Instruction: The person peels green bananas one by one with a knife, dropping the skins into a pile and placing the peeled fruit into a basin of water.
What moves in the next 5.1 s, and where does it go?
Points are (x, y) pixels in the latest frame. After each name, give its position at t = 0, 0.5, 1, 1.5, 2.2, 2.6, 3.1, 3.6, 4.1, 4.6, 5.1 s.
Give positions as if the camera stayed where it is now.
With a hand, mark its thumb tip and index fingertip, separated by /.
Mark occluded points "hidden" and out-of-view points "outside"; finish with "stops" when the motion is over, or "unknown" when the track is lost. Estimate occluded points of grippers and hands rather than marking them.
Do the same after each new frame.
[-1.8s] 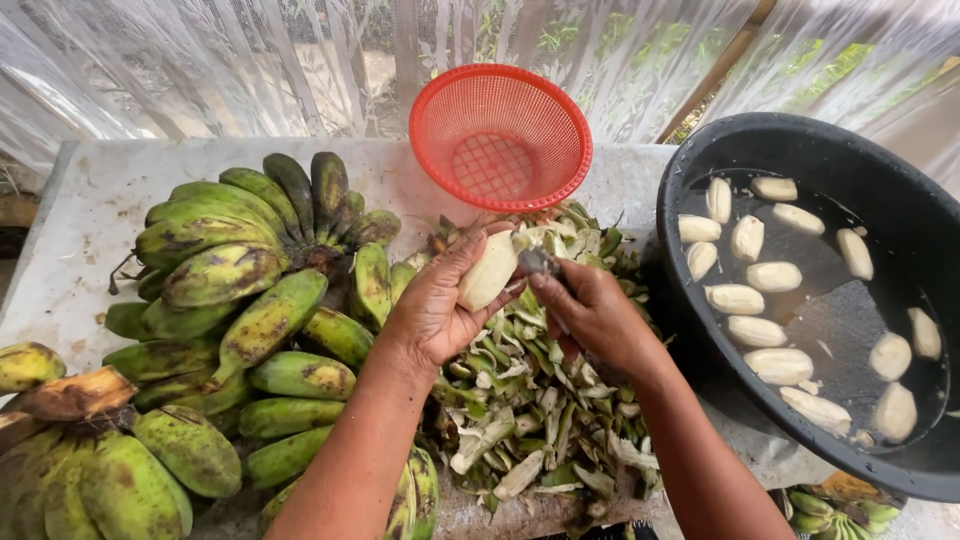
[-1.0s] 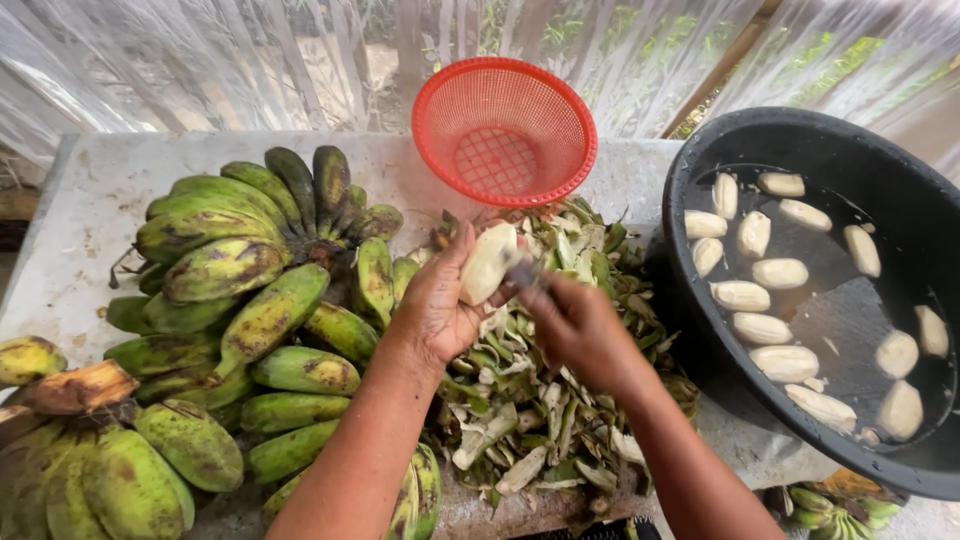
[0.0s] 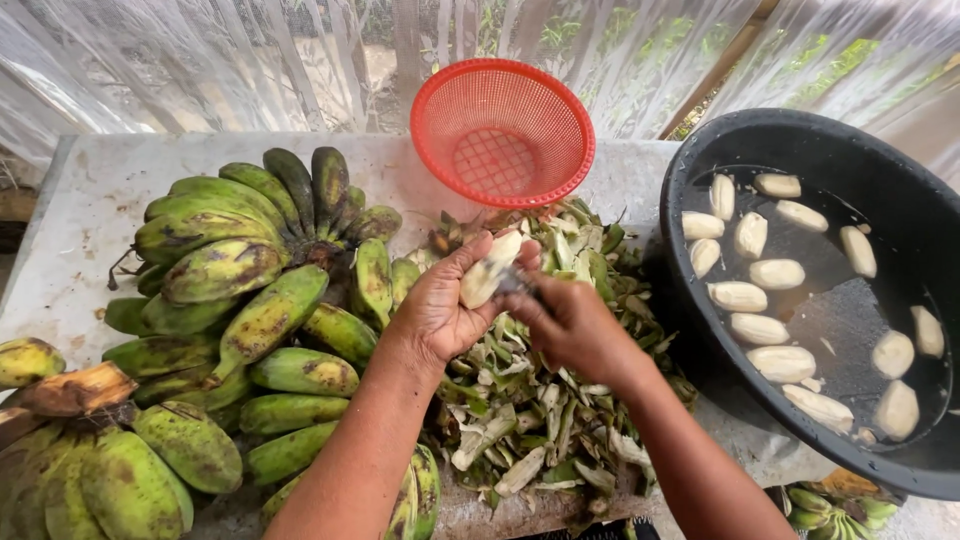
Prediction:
kitchen knife: (514, 283) (536, 256) (514, 283) (550, 243) (517, 284) (551, 268) (533, 277) (516, 278) (511, 286) (496, 312) (585, 298)
pale peeled banana: (489, 268) (488, 274) (491, 271) (491, 263) (499, 261) (495, 263) (494, 262) (489, 255) (487, 254) (486, 257) (538, 278)
left hand: (482, 239)/(513, 233) (482, 240)/(509, 233) (483, 240)/(509, 234) (469, 227)/(513, 232) (474, 226)/(503, 219) (478, 254)/(501, 211) (475, 255)/(501, 208) (471, 242)/(490, 202) (472, 244)/(479, 201) (467, 240)/(474, 203) (540, 310)/(543, 250)
right hand: (510, 306)/(511, 315) (531, 271)/(534, 296) (512, 299)/(510, 288) (547, 263)/(531, 268) (518, 298)/(519, 316) (543, 267)/(551, 301) (528, 295)/(536, 324) (516, 300)/(522, 327) (503, 301)/(520, 317) (496, 321)/(513, 331) (562, 283)/(551, 253)

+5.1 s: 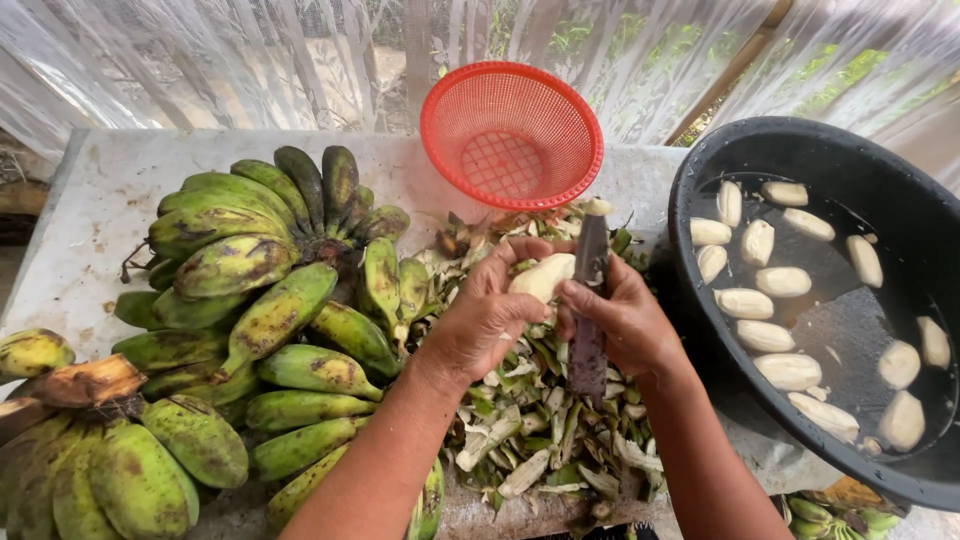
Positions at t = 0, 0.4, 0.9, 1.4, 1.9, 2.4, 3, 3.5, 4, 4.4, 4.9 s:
kitchen knife: (590, 300) (876, 243) (860, 235) (585, 286) (645, 363) (598, 323) (548, 288) (598, 311) (606, 311) (567, 287) (523, 259)
pale peeled banana: (543, 279) (792, 228) hidden hidden hidden hidden hidden hidden hidden hidden hidden
single stubby banana: (413, 289) (427, 288) (439, 287) (528, 281) (575, 317) (542, 271) (545, 266) (555, 277) (514, 240) (478, 230) (503, 234)
small green banana cluster: (379, 280) (397, 267) (419, 249) (465, 239) (444, 238) (432, 279) stops
left hand: (545, 311)/(548, 252) (435, 260)/(422, 227) (425, 281)/(395, 195) (478, 268)/(476, 206) (457, 252)/(424, 197) (556, 293)/(542, 246) (539, 297)/(536, 239) (559, 298)/(563, 246) (511, 236)/(514, 214) (467, 222)/(470, 210) (485, 230)/(500, 221)
right hand: (567, 284)/(556, 254) (812, 227)/(836, 224) (821, 225)/(805, 211) (540, 287)/(544, 252) (565, 343)/(605, 318) (584, 350)/(572, 299) (556, 315)/(561, 268) (624, 276)/(582, 265) (646, 277)/(595, 253) (582, 284)/(638, 225) (525, 281)/(541, 227)

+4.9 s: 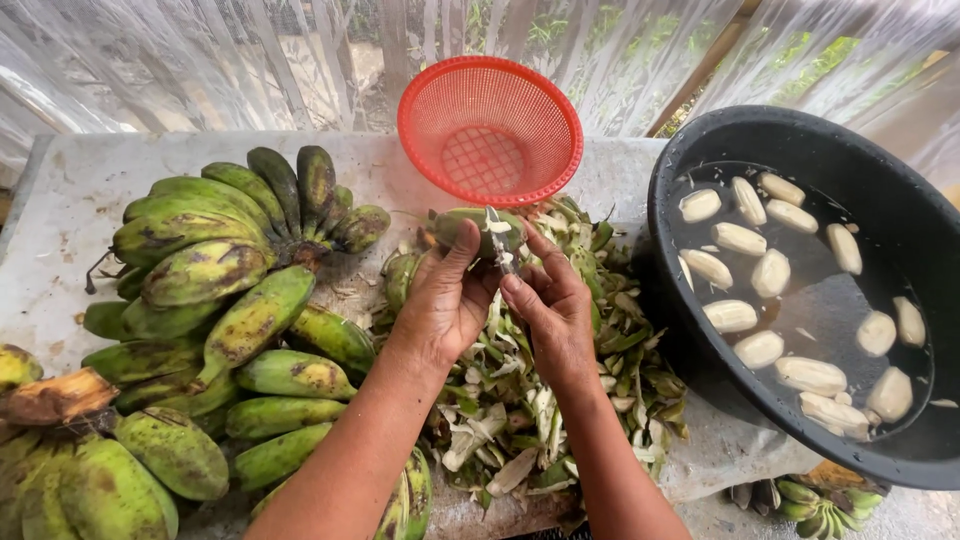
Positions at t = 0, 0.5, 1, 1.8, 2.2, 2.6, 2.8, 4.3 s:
kitchen knife: (504, 255) (549, 292) (576, 297) (502, 295) (497, 271) (499, 266) (501, 265) (485, 267)
left hand: (464, 227)/(480, 218) (491, 235)/(495, 210) (447, 208)/(480, 212) (450, 217)/(481, 203) (453, 221)/(483, 209) (470, 222)/(496, 199) (469, 224)/(500, 200) (443, 207)/(468, 197)
right hand: (505, 278)/(521, 223) (572, 251)/(545, 254) (592, 254)/(560, 229) (496, 319)/(507, 246) (501, 294)/(508, 261) (517, 294)/(531, 224) (512, 287)/(514, 229) (499, 292)/(500, 238)

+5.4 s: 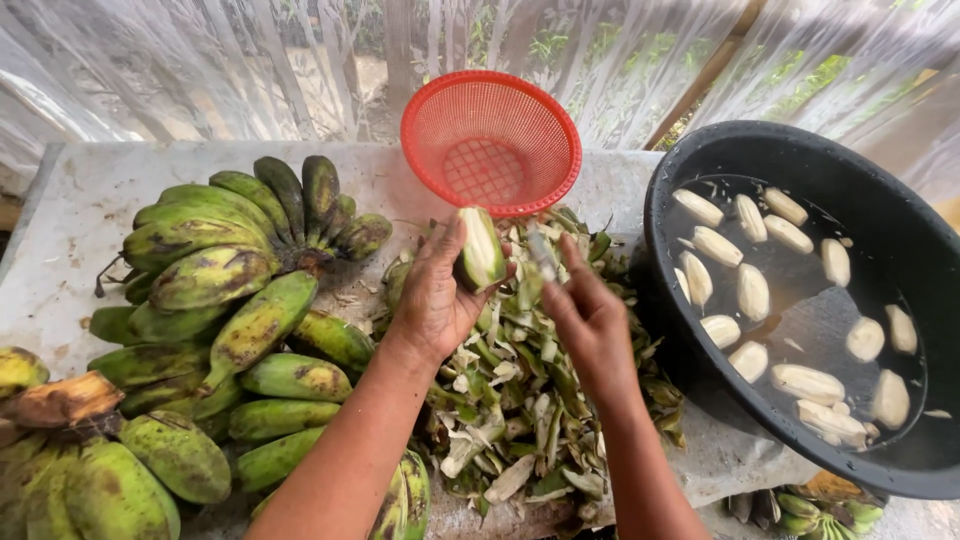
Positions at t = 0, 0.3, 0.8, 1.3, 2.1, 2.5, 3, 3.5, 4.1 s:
kitchen knife: (546, 262) (494, 295) (543, 323) (510, 284) (497, 300) (502, 297) (554, 326) (589, 309) (524, 271)
single stubby banana: (478, 247) (481, 244) (481, 248) (483, 247) (480, 248) (484, 255) (493, 274) (486, 265) (504, 248)
left hand: (452, 219)/(478, 207) (451, 219)/(477, 209) (449, 221)/(475, 206) (454, 222)/(477, 205) (450, 224)/(483, 215) (461, 227)/(495, 229) (480, 235)/(516, 238) (470, 228)/(504, 225) (505, 247)/(513, 219)
right hand: (548, 293)/(572, 243) (492, 322)/(509, 258) (530, 308)/(532, 261) (517, 307)/(512, 274) (498, 327)/(501, 275) (507, 320)/(505, 271) (547, 300)/(523, 258) (612, 250)/(578, 260) (525, 284)/(527, 235)

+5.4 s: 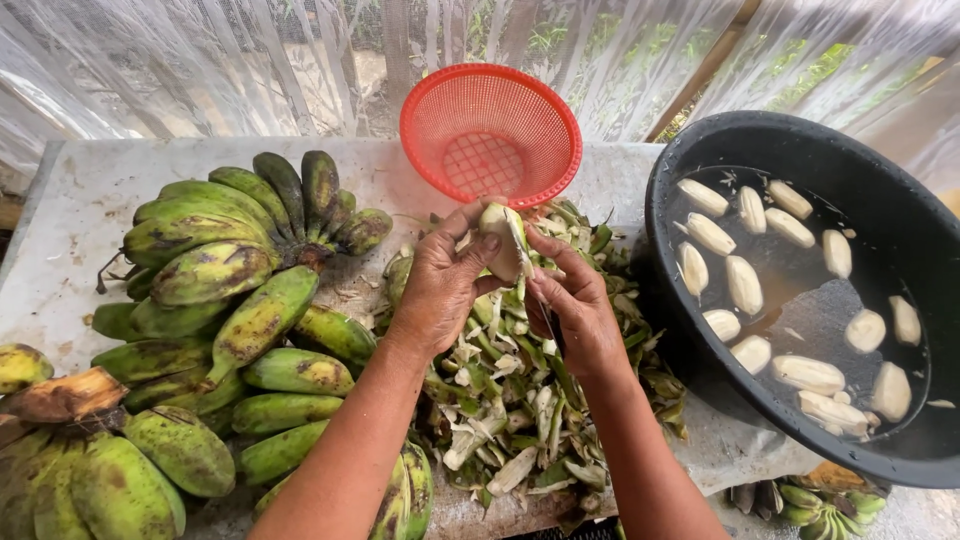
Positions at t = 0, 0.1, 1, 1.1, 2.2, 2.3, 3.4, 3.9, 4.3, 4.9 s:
kitchen knife: (537, 293) (539, 297) (546, 314) (542, 308) (516, 281) (524, 279) (531, 307) (568, 299) (529, 249) (545, 298)
single stubby banana: (502, 241) (504, 246) (500, 241) (499, 241) (498, 246) (502, 250) (485, 235) (468, 229) (497, 230) (506, 245)
left hand: (493, 237)/(502, 204) (499, 240)/(507, 209) (485, 235)/(492, 203) (485, 236)/(493, 204) (467, 231)/(490, 214) (470, 232)/(493, 216) (468, 222)/(475, 192) (455, 217)/(465, 195) (510, 248)/(501, 200) (527, 264)/(516, 215)
right hand: (536, 275)/(524, 235) (539, 270)/(528, 240) (542, 283)/(527, 233) (539, 283)/(527, 236) (526, 302)/(531, 250) (534, 291)/(531, 249) (557, 253)/(512, 254) (575, 254)/(558, 276) (530, 277)/(569, 214) (548, 261)/(530, 244)

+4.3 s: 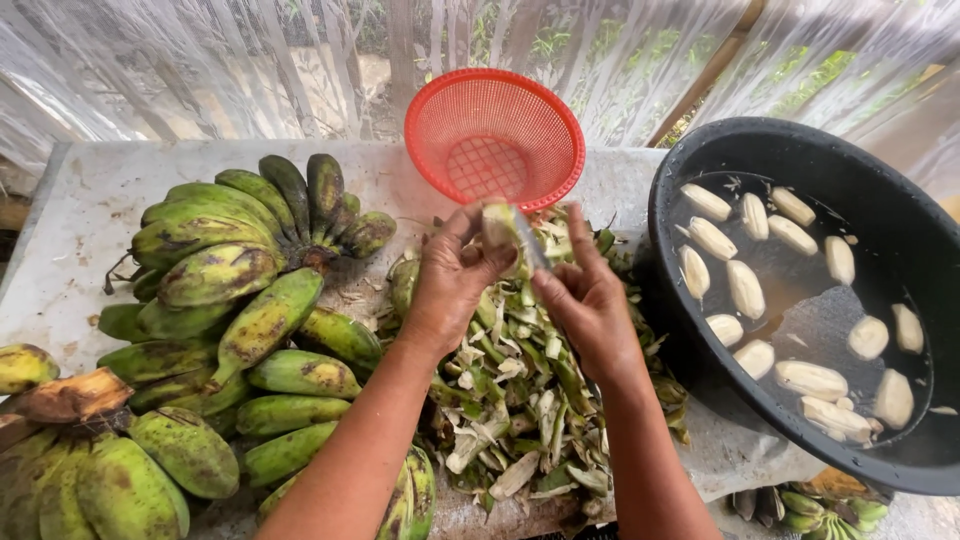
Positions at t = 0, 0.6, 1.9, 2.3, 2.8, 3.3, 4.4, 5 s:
kitchen knife: (533, 252) (548, 300) (556, 315) (511, 278) (515, 268) (514, 284) (537, 316) (552, 301)
left hand: (513, 251)/(505, 203) (530, 267)/(520, 218) (509, 254)/(506, 216) (475, 232)/(492, 214) (478, 237)/(493, 214) (485, 239)/(499, 215) (510, 249)/(501, 204) (533, 266)/(529, 212)
right hand: (534, 279)/(572, 217) (551, 264)/(533, 247) (565, 265)/(531, 265) (513, 305)/(523, 242) (522, 295)/(524, 253) (518, 311)/(526, 245) (563, 271)/(535, 277) (560, 263)/(544, 259)

